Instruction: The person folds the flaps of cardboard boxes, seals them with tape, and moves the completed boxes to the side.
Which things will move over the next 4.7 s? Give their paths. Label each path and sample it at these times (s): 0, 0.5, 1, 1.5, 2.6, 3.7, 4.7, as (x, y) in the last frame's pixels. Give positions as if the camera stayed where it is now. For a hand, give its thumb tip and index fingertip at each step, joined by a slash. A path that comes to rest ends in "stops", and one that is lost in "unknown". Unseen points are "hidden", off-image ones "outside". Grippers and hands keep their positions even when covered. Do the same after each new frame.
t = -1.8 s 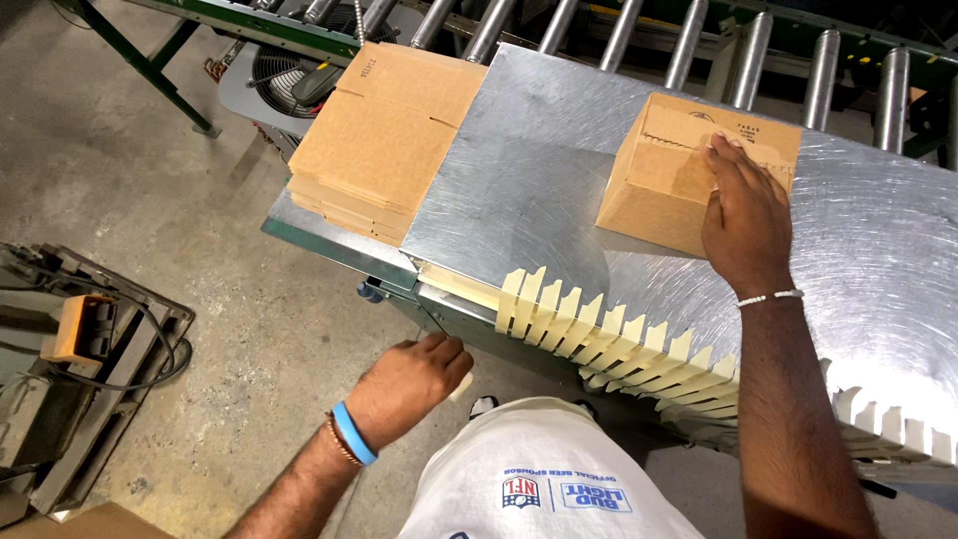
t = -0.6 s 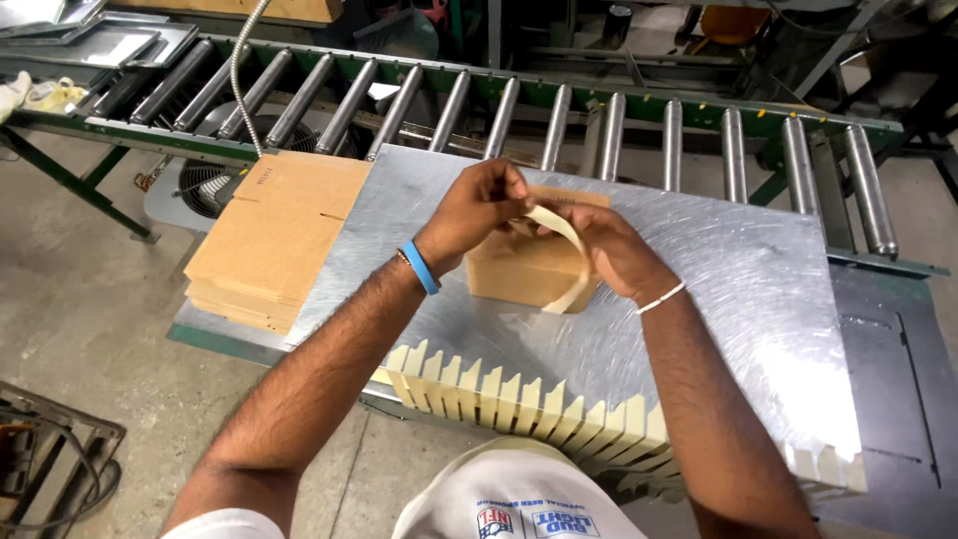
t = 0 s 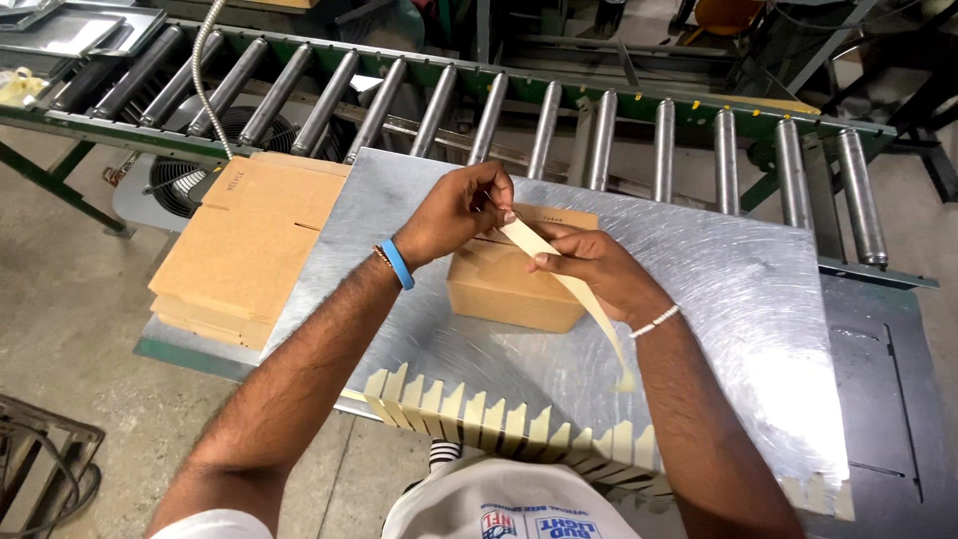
masking tape strip: (581, 290) (524, 240) (522, 242) (523, 241) (517, 238) (541, 241) (542, 220)
left hand: (509, 215)/(511, 200) (449, 222)/(433, 202) (455, 231)/(437, 215) (457, 230)/(439, 220) (482, 257)/(482, 216) (480, 265)/(480, 223) (479, 265)/(478, 222)
right hand: (530, 260)/(526, 264) (537, 240)/(531, 270) (533, 239)/(532, 268) (541, 239)/(530, 254) (531, 235)/(528, 261) (610, 250)/(621, 251) (606, 207)/(616, 215)

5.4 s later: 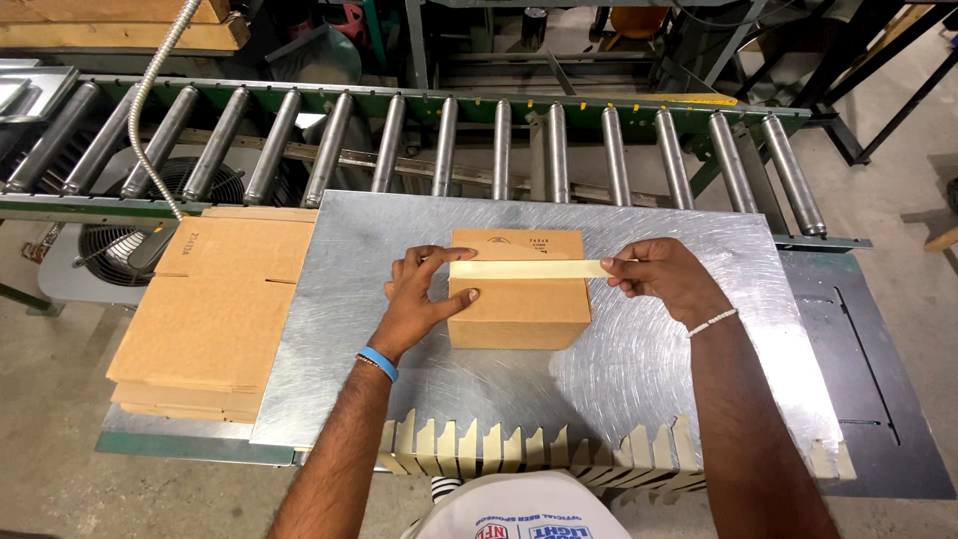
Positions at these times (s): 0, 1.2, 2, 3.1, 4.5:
masking tape strip: (531, 269) (510, 271) (535, 272) stops
left hand: (479, 297)/(470, 255) (623, 329)/(582, 263) (527, 307)/(490, 254) (484, 289)/(439, 264) (467, 283)/(448, 274)
right hand: (604, 265)/(609, 273) (584, 278)/(590, 285) (583, 274)/(592, 285) (584, 273)/(588, 284) (571, 309)/(569, 312)

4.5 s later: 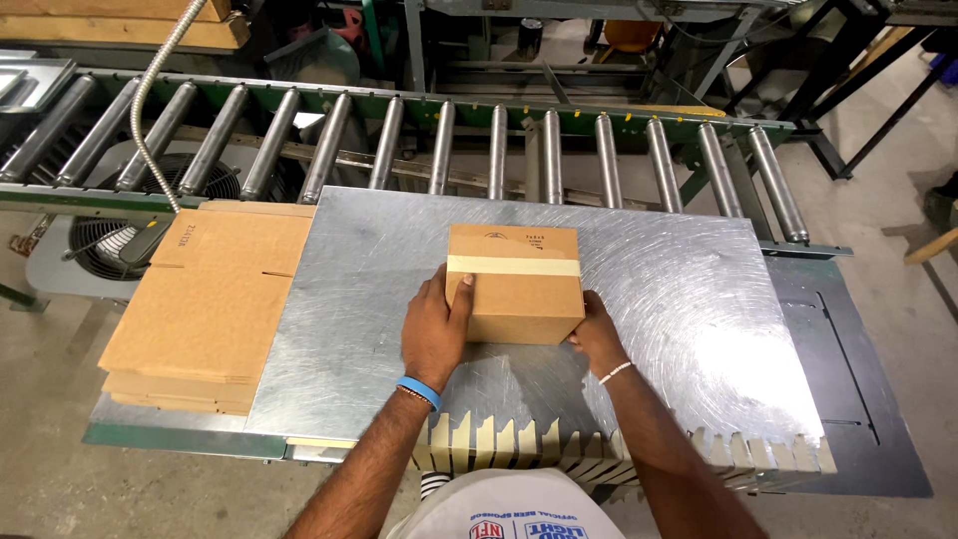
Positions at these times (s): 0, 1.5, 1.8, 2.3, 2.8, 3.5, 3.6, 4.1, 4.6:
small cardboard box: (515, 284) (486, 267) (487, 264) (485, 262) (519, 281) (504, 302) (504, 303) (508, 308) (507, 313)
masking tape strip: (527, 266) (477, 254) (477, 254) (480, 252) (536, 282) (555, 303) (555, 304) (552, 312) (550, 315)
left hand: (468, 272)/(448, 265) (394, 287)/(407, 281) (397, 287)/(404, 283) (404, 282)/(411, 279) (485, 309)/(471, 290) (490, 326)/(479, 297) (494, 327)/(476, 298) (490, 329)/(472, 324) (487, 333)/(468, 320)
right hand: (567, 305)/(565, 308) (544, 311)/(544, 265) (549, 308)/(543, 260) (549, 302)/(548, 262) (608, 301)/(585, 290) (593, 291)/(585, 291) (590, 293)/(584, 292) (586, 302)/(586, 288) (584, 304)/(585, 292)

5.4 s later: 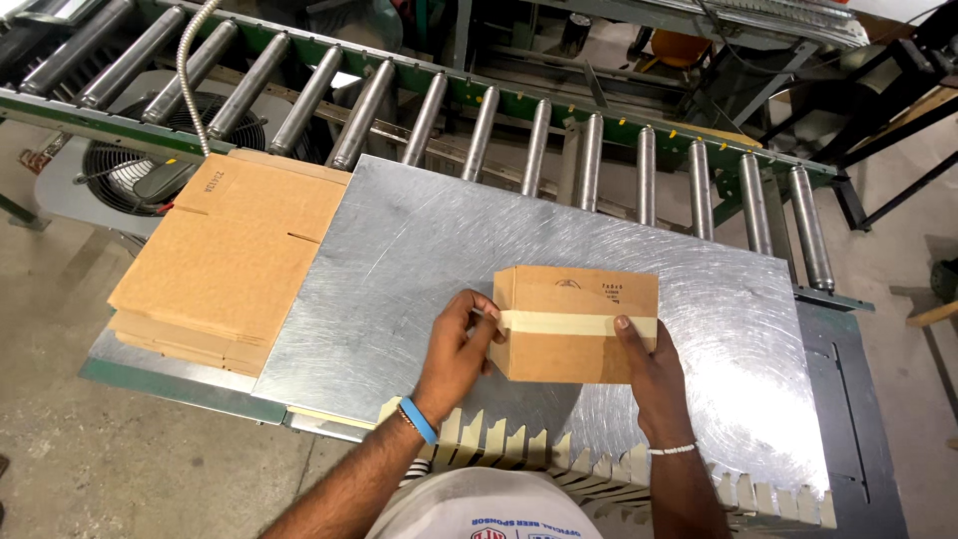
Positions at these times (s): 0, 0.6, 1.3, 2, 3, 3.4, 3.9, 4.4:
small cardboard box: (576, 323) (570, 324) (565, 321) (568, 306) (759, 332) (760, 305) (772, 274) (776, 278)
masking tape strip: (587, 323) (586, 322) (587, 318) (587, 305) (846, 336) (868, 319) (859, 272) (833, 277)
left hand: (493, 315)/(497, 320) (507, 313)/(490, 310) (502, 306)/(485, 302) (497, 278)/(495, 277) (589, 334)/(602, 335) (543, 366)/(554, 358) (414, 356)/(434, 356) (186, 324)/(154, 336)
right hand: (616, 312)/(625, 310) (610, 314)/(621, 312) (607, 310)/(618, 311) (607, 295)/(614, 301) (856, 376)/(831, 371) (818, 349)/(931, 363) (758, 298)/(828, 287) (751, 320)/(841, 342)

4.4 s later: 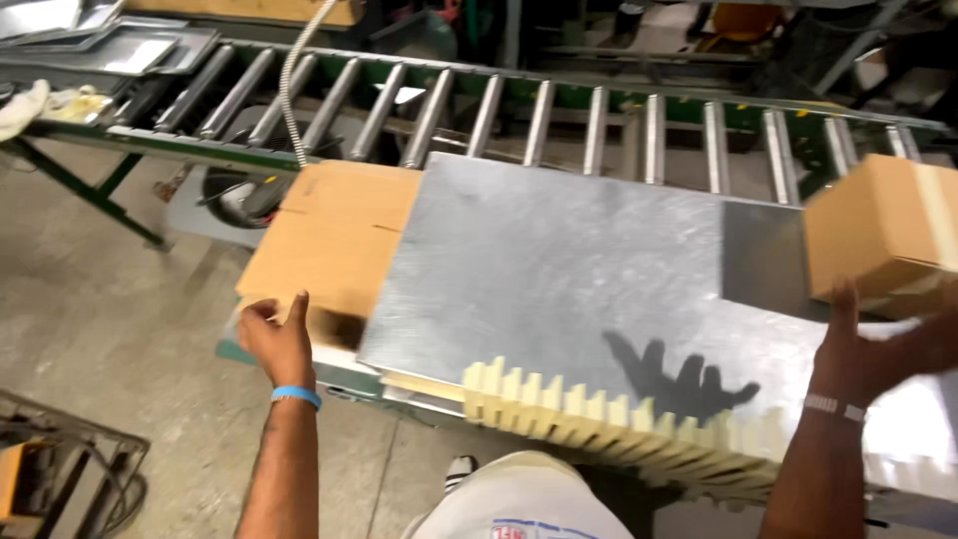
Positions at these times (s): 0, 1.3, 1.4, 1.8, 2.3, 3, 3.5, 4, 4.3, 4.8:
folding cardboard box: (332, 243) (292, 237) (261, 231) (404, 320) (610, 316) (604, 252) (605, 242) (597, 236) stops
left hand: (301, 296)/(277, 306) (205, 255)/(177, 258) (165, 258)/(133, 257) (289, 280)/(296, 275) (455, 288)/(485, 229) (582, 220)/(540, 161) (545, 163)/(573, 175) (576, 265)/(593, 190) (569, 263)/(590, 190) (514, 259)/(504, 222)
right hand: (843, 277)/(950, 291) (651, 347)/(669, 342) (661, 347)/(674, 341) (581, 349)/(671, 269) (682, 346)/(709, 327) (655, 290)/(646, 255) (646, 240)/(722, 194) (643, 225)/(664, 177) (638, 231)/(654, 185) (596, 223)/(616, 185)

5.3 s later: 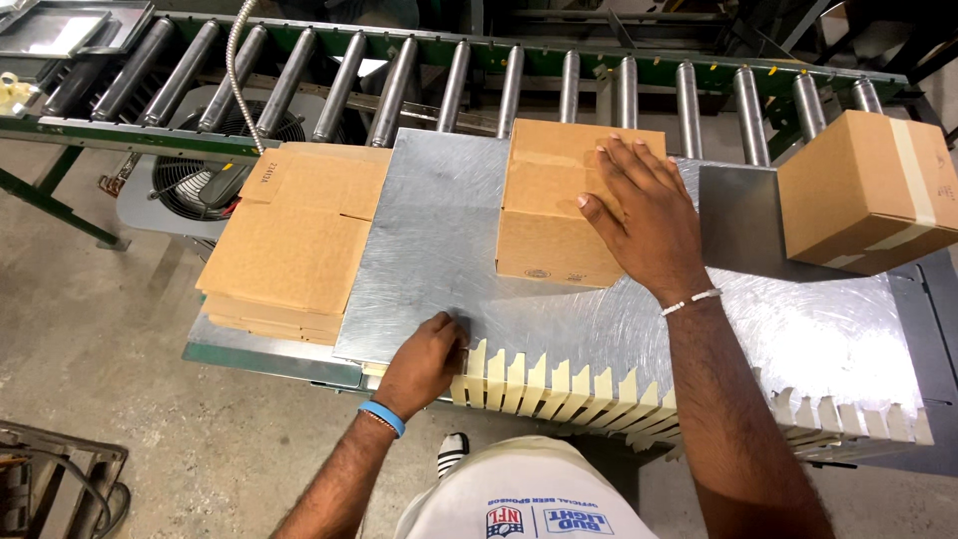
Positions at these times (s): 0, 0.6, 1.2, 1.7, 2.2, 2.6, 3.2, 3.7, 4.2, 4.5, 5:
masking tape strip: (458, 380) (456, 389) (452, 427) (526, 488) (633, 214) (570, 160) (572, 155) (573, 158) (579, 155) (586, 155) (589, 158)
left hand: (458, 353)/(461, 345) (449, 387)/(450, 387) (447, 434)/(451, 427) (508, 450)/(503, 447) (567, 144)/(540, 121) (494, 131)/(469, 125) (497, 142)/(474, 140) (497, 155)/(479, 155) (548, 181)/(545, 132) (546, 189)/(545, 135) (551, 189)/(549, 137)
right hand: (578, 195)/(597, 156) (586, 198)/(600, 152) (587, 196)/(598, 150) (573, 192)/(587, 153) (606, 150)/(590, 164) (609, 168)/(628, 184) (617, 143)/(633, 160) (613, 145)/(629, 162) (612, 150)/(630, 162) (654, 158)/(677, 176) (656, 164)/(671, 178)

